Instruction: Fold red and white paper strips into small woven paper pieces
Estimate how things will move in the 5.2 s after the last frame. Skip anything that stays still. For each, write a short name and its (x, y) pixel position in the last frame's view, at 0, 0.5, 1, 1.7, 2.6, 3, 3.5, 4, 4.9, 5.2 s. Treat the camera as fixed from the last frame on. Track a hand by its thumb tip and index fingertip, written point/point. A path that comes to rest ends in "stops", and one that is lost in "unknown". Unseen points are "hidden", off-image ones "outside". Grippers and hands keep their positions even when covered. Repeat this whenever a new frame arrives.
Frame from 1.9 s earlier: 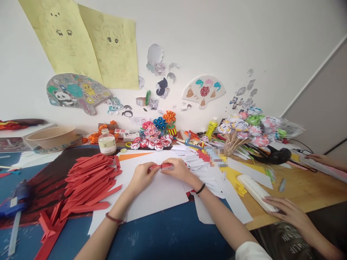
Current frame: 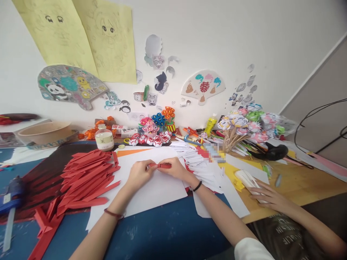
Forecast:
red and white folded paper strip bundle: (158, 166) (157, 160) (160, 159) (160, 161) (160, 166) (159, 166) (161, 168) (170, 157) (160, 169) (159, 171)
left hand: (157, 166)/(157, 167) (154, 163)/(155, 159) (154, 162)/(157, 161) (158, 165)/(160, 162) (159, 166)/(157, 169) (158, 167)/(157, 168) (159, 170)/(160, 170) (151, 163)/(152, 164) (159, 171)/(159, 171) (158, 172)/(158, 172)
right hand: (160, 168)/(158, 167) (165, 158)/(162, 154) (167, 156)/(165, 150) (165, 159)/(166, 154) (163, 165)/(163, 164) (162, 165)/(163, 164) (162, 168)/(164, 166) (172, 159)/(174, 158) (164, 169)/(165, 169) (164, 170)/(165, 170)

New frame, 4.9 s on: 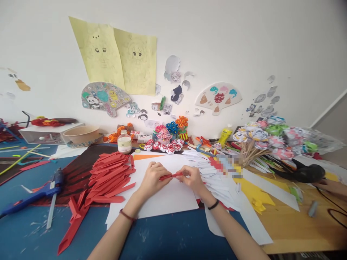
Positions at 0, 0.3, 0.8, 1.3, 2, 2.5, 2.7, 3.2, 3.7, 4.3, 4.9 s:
red and white folded paper strip bundle: (173, 176) (173, 177) (172, 175) (174, 173) (175, 171) (175, 169) (171, 168) (172, 169) (173, 171) (173, 170) (176, 172)
left hand: (173, 177)/(172, 177) (172, 178)/(172, 179) (170, 178)/(171, 175) (167, 175)/(170, 173) (170, 177)/(171, 177) (171, 176)/(170, 181) (170, 176)/(169, 180) (169, 178)/(169, 181) (172, 180)/(171, 185) (172, 178)/(171, 183) (173, 175)/(171, 176)
right hand: (177, 176)/(178, 176) (177, 177)/(178, 177) (178, 175)/(180, 175) (180, 172)/(179, 164) (173, 180)/(177, 156) (178, 178)/(177, 156) (178, 177)/(174, 160) (176, 178)/(173, 163) (177, 177)/(174, 170) (177, 175)/(175, 173) (178, 175)/(177, 175)

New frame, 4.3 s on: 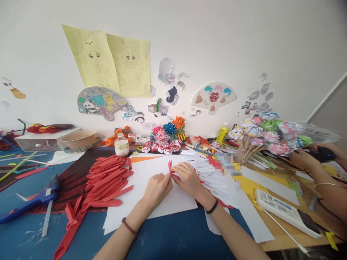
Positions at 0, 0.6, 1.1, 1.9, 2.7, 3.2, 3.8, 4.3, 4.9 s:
red and white folded paper strip bundle: (170, 170) (172, 172) (173, 173) (173, 180) (174, 180) (173, 181) (173, 176) stops
left hand: (169, 179)/(168, 184) (169, 176)/(169, 176) (170, 179)/(169, 182) (171, 180)/(176, 170) (173, 182)/(175, 172) (172, 181)/(172, 178) (171, 178)/(168, 181) stops
right hand: (173, 175)/(171, 173) (175, 175)/(174, 175) (175, 176)/(174, 180) (176, 177)/(174, 181) (178, 177)/(174, 180) (178, 178)/(173, 180) (178, 175)/(175, 177) (178, 175)/(176, 178) (180, 174)/(177, 179)

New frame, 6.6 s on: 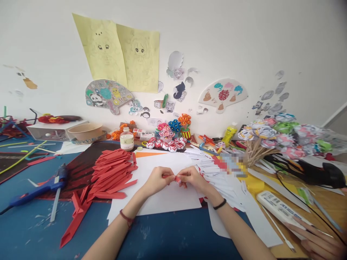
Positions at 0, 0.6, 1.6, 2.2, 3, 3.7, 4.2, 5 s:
red and white folded paper strip bundle: (177, 178) (175, 173) (175, 171) (176, 174) (177, 177) (179, 181) (181, 180) (183, 180)
left hand: (177, 177)/(176, 181) (172, 173)/(170, 174) (169, 171)/(167, 172) (167, 172)/(166, 179) (174, 179)/(172, 182) (179, 177)/(176, 184) (182, 181)/(178, 189) (183, 180)/(180, 185)
right hand: (178, 177)/(177, 182) (180, 173)/(179, 174) (182, 173)/(179, 169) (180, 175)/(178, 174) (180, 179)/(179, 181) (178, 180)/(178, 184) (181, 179)/(181, 184) (183, 180)/(183, 183)

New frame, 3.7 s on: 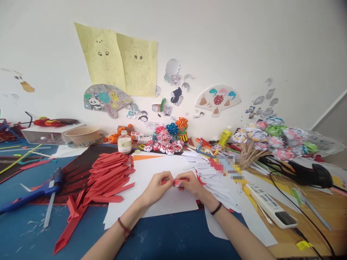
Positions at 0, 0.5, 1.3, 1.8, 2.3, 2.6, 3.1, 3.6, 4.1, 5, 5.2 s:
red and white folded paper strip bundle: (176, 183) (178, 181) (180, 181) (175, 178) (174, 177) (177, 174) (174, 174) (174, 175) (172, 179) (177, 181) (177, 181)
left hand: (175, 179)/(173, 186) (179, 182)/(175, 190) (179, 181)/(177, 187) (173, 181)/(171, 181) (172, 181)/(168, 181) (170, 180)/(168, 174) (166, 176)/(164, 176) (171, 178)/(171, 177) (171, 180)/(169, 181) (175, 181)/(176, 186) (175, 180)/(174, 189)
right hand: (175, 182)/(175, 186) (178, 181)/(178, 185) (180, 182)/(180, 185) (177, 179)/(176, 179) (178, 177)/(176, 174) (180, 175)/(179, 171) (179, 176)/(179, 166) (178, 177)/(177, 175) (176, 180)/(175, 178) (177, 181)/(177, 185) (178, 179)/(181, 187)

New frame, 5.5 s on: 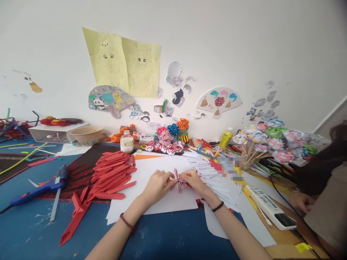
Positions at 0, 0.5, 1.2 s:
right hand: (179, 174)/(184, 184) (178, 173)/(177, 180) (177, 178)/(175, 174)

